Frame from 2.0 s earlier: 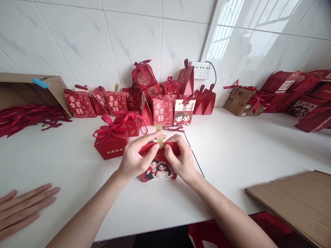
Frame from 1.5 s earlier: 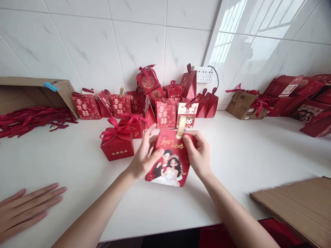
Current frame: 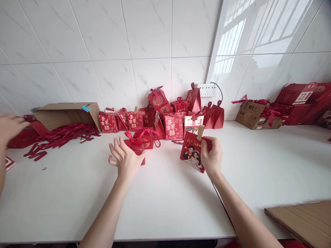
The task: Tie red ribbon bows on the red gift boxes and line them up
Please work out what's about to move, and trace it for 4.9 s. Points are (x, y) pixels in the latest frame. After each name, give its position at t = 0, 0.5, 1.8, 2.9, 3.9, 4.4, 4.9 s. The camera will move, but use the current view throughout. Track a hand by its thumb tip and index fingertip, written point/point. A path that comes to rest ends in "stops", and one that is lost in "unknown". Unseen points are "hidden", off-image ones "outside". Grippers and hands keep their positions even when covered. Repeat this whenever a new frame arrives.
red gift box with ribbon bow and gold emblem: (136, 149) (149, 182) (151, 189) (153, 190) (154, 194) (157, 192) (155, 192)
left hand: (144, 150)/(121, 135) (140, 192)/(136, 154) (123, 177)/(127, 172) (137, 175)/(131, 190) (155, 175)/(156, 179) (155, 176)/(153, 182) (157, 180)/(155, 180)
right hand: (205, 141)/(204, 139) (205, 140)/(204, 136) (181, 173)/(174, 168) (171, 171)/(174, 184) (165, 211)/(162, 209) (138, 209)/(131, 219) (171, 211)/(178, 231)

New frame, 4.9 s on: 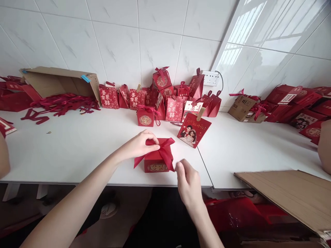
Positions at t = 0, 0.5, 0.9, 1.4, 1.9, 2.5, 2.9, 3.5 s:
red gift box with ribbon bow and gold emblem: (157, 156) (156, 156) (157, 157) (159, 157) (158, 155) (220, 198) hidden hidden
left hand: (160, 146)/(157, 147) (161, 146)/(157, 148) (159, 141)/(157, 140) (148, 142)/(140, 151) (147, 134)/(145, 142) outside (287, 211)/(293, 210) outside
right hand: (171, 165)/(174, 178) (169, 160)/(169, 176) (185, 143)/(181, 157) (169, 140)/(174, 152) (166, 171)/(173, 134) (215, 212)/(279, 198) unknown

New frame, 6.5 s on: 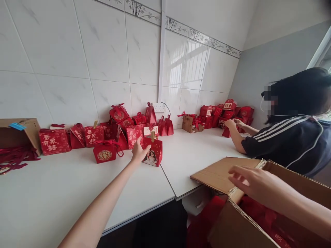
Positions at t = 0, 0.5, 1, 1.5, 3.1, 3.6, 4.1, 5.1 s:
red gift bag with bride and groom picture and gold loop: (152, 152) (174, 183) (188, 200) (191, 205) (229, 193) (263, 209) (261, 215) outside
left hand: (149, 144)/(144, 139) (165, 158)/(162, 160) (182, 169)/(176, 174) (184, 172)/(178, 177) (217, 212)/(195, 170) (232, 199)/(227, 183) (219, 204)/(223, 193) outside/(256, 213)

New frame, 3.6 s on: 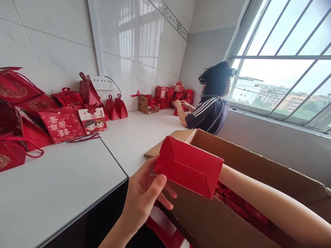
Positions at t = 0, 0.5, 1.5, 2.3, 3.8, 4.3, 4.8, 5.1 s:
red gift bag with bride and groom picture and gold loop: (188, 166) (186, 171) (243, 156) (259, 233) hidden hidden hidden hidden
red gift box with ribbon bow and cord handle: (10, 152) (10, 152) (10, 152) (10, 152) (10, 152) outside outside (44, 184)
left hand: (164, 170)/(165, 155) (152, 179)/(162, 165) (187, 195)/(186, 169) (188, 192)/(190, 187) (196, 193)/(199, 184) (25, 152)/outside outside (17, 188)/(45, 163)

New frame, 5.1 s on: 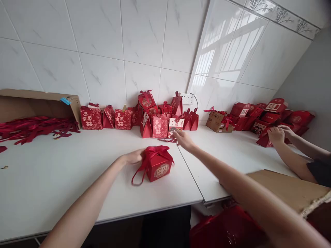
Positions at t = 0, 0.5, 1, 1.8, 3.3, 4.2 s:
red gift box with ribbon bow and cord handle: (158, 164) (160, 159) (159, 153) (162, 153) (159, 158) (159, 158)
left hand: (148, 159)/(157, 149) (154, 150)/(154, 151) (153, 150)/(151, 153) (154, 150)/(159, 145) (153, 150)/(152, 148) (150, 148)/(142, 155)
right hand: (172, 132)/(173, 140) (170, 146)/(180, 158) (167, 149)/(169, 150) (168, 162)/(171, 157) (165, 141)/(166, 148) (165, 147)/(169, 153)

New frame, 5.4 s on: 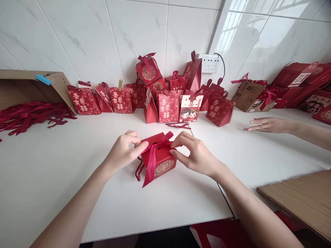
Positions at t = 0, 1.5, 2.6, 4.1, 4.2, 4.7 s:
left hand: (147, 141)/(131, 153) (156, 146)/(157, 150) (153, 142)/(145, 150) (157, 154)/(155, 132) (155, 153)/(156, 133) (151, 148)/(160, 145)
right hand: (172, 151)/(174, 149) (179, 157)/(174, 163) (171, 139)/(181, 150) (170, 159)/(171, 154) (170, 163)/(172, 156) (176, 154)/(170, 153)

